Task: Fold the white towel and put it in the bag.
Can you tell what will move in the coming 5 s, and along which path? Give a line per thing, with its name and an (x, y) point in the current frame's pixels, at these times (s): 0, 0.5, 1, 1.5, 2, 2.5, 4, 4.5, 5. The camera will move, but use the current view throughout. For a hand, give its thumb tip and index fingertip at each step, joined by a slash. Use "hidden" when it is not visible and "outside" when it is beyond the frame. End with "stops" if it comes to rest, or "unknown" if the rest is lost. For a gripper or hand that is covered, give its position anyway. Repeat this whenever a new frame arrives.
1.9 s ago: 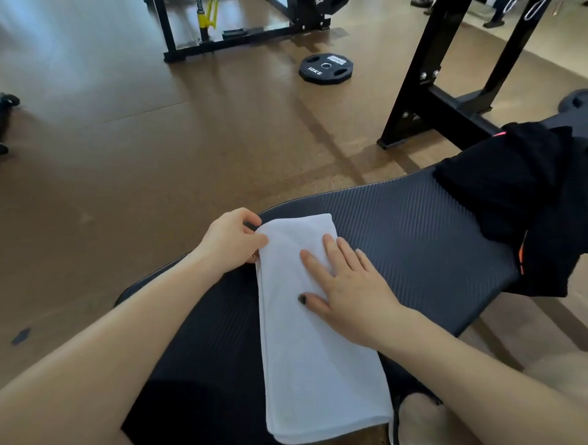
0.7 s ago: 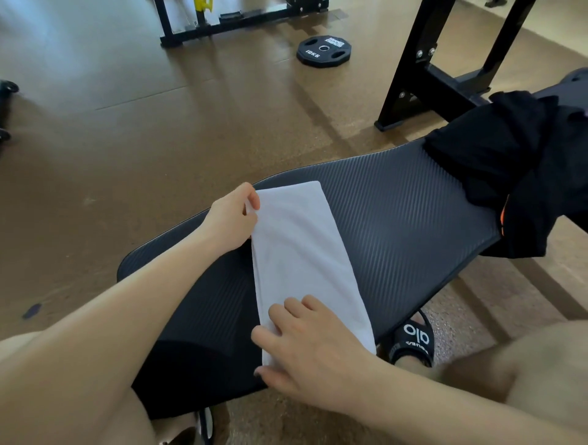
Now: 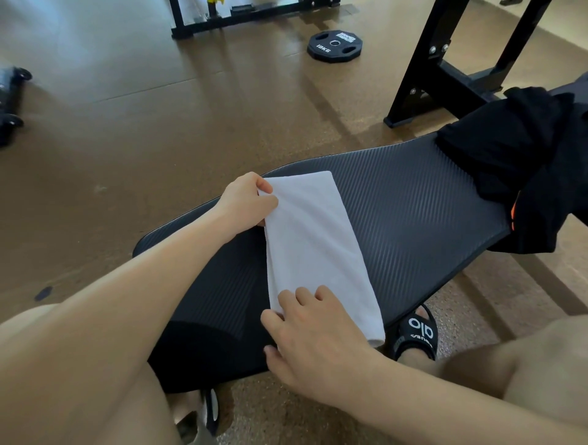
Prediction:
white towel: (317, 252) (318, 253) (318, 255) (317, 256) (315, 257) (314, 263) (318, 271) (313, 268) (310, 257)
left hand: (271, 197)/(270, 190) (264, 206)/(270, 192) (260, 205)/(267, 191) (264, 203)/(268, 189) (269, 230)/(267, 204) (279, 300)/(296, 260) (310, 372)/(303, 341) (289, 299)/(289, 310) (290, 280)/(292, 292)
right hand: (274, 344)/(290, 333) (294, 339)/(306, 341) (315, 341)/(311, 355) (298, 356)/(282, 340) (296, 344)/(289, 291) (339, 360)/(314, 298) (354, 332)/(339, 324) (356, 278)/(380, 308) (353, 262)/(371, 273)

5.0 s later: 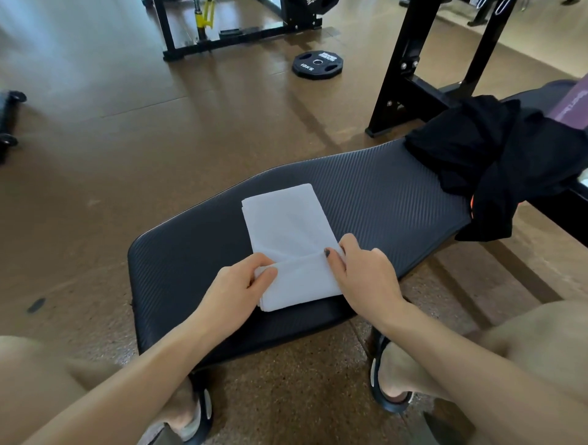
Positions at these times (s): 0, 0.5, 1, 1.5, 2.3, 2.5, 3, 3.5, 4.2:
white towel: (290, 246) (293, 246) (292, 242) (289, 244) (286, 239) (290, 235) (293, 254) (303, 275) outside
left hand: (273, 267)/(275, 278) (256, 288)/(277, 267) (294, 308)/(289, 275) (263, 255)/(268, 247) (283, 284)/(270, 257) (271, 266)/(264, 256) (273, 252)/(276, 248) (300, 286)/(307, 278) outside
right hand: (330, 250)/(345, 259) (334, 249)/(343, 250) (332, 293)/(317, 265) (324, 235)/(326, 223) (317, 275)/(307, 242) (315, 264)/(309, 243) (308, 232)/(316, 215) (309, 241)/(336, 227) outside

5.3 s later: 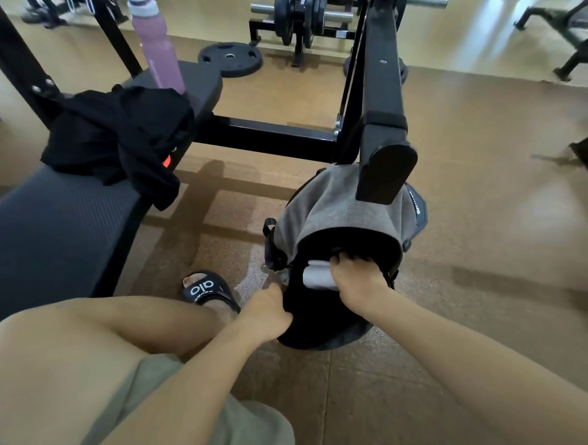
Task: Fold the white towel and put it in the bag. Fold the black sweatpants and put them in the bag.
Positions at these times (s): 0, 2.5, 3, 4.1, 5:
black sweatpants with orange stripes: (121, 138) outside outside outside outside
left hand: (284, 311)/(279, 302) outside outside outside outside
right hand: (347, 276)/(338, 257) outside outside (39, 272)/(48, 252) (59, 286)/(68, 281)

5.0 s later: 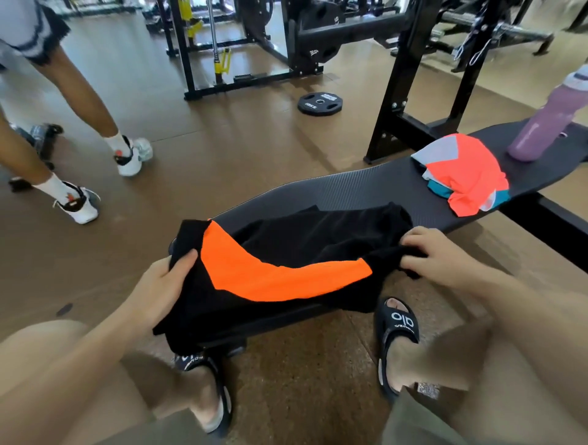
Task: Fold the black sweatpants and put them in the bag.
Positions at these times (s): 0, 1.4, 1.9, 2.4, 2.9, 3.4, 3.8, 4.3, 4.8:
black sweatpants with orange stripes: (287, 266) (295, 258) (294, 262) (287, 258) (282, 250) (291, 248) (293, 238) (292, 226) (297, 232)
left hand: (196, 249)/(208, 267) (298, 260)/(308, 233) (299, 253)/(303, 234) (273, 247)/(272, 232) (331, 258)/(332, 225) (350, 256)/(350, 226) (352, 234)/(343, 209) (316, 272)/(310, 263) (316, 277)/(319, 258)
right hand: (399, 260)/(398, 259) (369, 200)/(380, 173) (405, 236)/(415, 240) (332, 216)/(342, 193) (330, 208)/(334, 190) (345, 208)/(340, 188) (366, 223)/(358, 206) (376, 209)/(379, 199) (398, 258)/(410, 260)

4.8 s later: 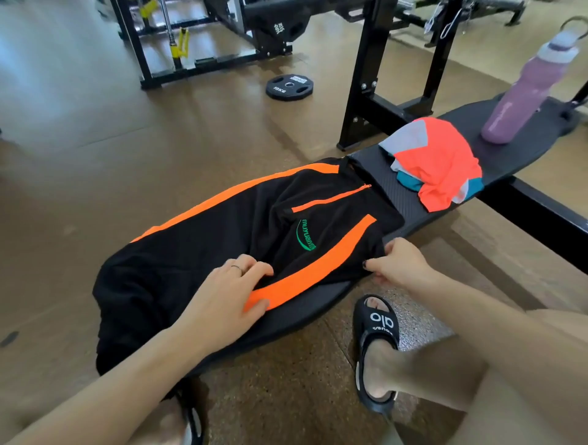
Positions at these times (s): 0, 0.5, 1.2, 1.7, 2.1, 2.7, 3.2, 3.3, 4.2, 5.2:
black sweatpants with orange stripes: (246, 246) (246, 247) (243, 261) (255, 258) (262, 266) (265, 266) (266, 272) (265, 270) (268, 274) (256, 264)
left hand: (268, 301)/(272, 276) (150, 323)/(129, 315) (49, 348)/(49, 336) (211, 340)/(202, 321) (234, 343)/(228, 348) (226, 390)/(229, 378) (232, 381)/(251, 358) (243, 376)/(258, 364) (420, 353)/(407, 295) (308, 266)/(324, 262)
right hand: (364, 265)/(378, 266) (375, 228)/(372, 229) (365, 246)/(370, 253) (387, 234)/(390, 231) (408, 233)/(417, 250) (397, 275)/(406, 280) (421, 247)/(425, 259) (433, 237)/(427, 244) (424, 298)/(422, 302) (388, 235)/(389, 230)

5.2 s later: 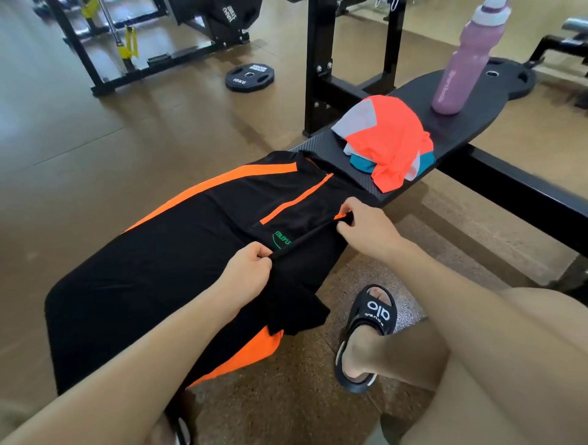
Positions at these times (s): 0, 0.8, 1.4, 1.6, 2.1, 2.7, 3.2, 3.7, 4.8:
black sweatpants with orange stripes: (207, 271) (208, 265) (217, 252) (217, 246) (249, 250) (264, 232) (256, 228) (236, 239) (229, 255)
left hand: (260, 265)/(277, 259) (234, 269)/(226, 271) (235, 272)/(236, 259) (249, 252)/(244, 249) (274, 150)/(275, 129) (288, 155)/(297, 147) (277, 149)/(276, 142) (238, 156)/(245, 155) (218, 238)/(235, 223)
right hand: (341, 222)/(342, 216) (337, 206)/(328, 185) (299, 180)/(299, 162) (305, 177)/(307, 162) (295, 164)/(302, 144) (298, 164)/(307, 144) (297, 163)/(306, 145) (296, 162)/(305, 144) (305, 170)/(286, 159)

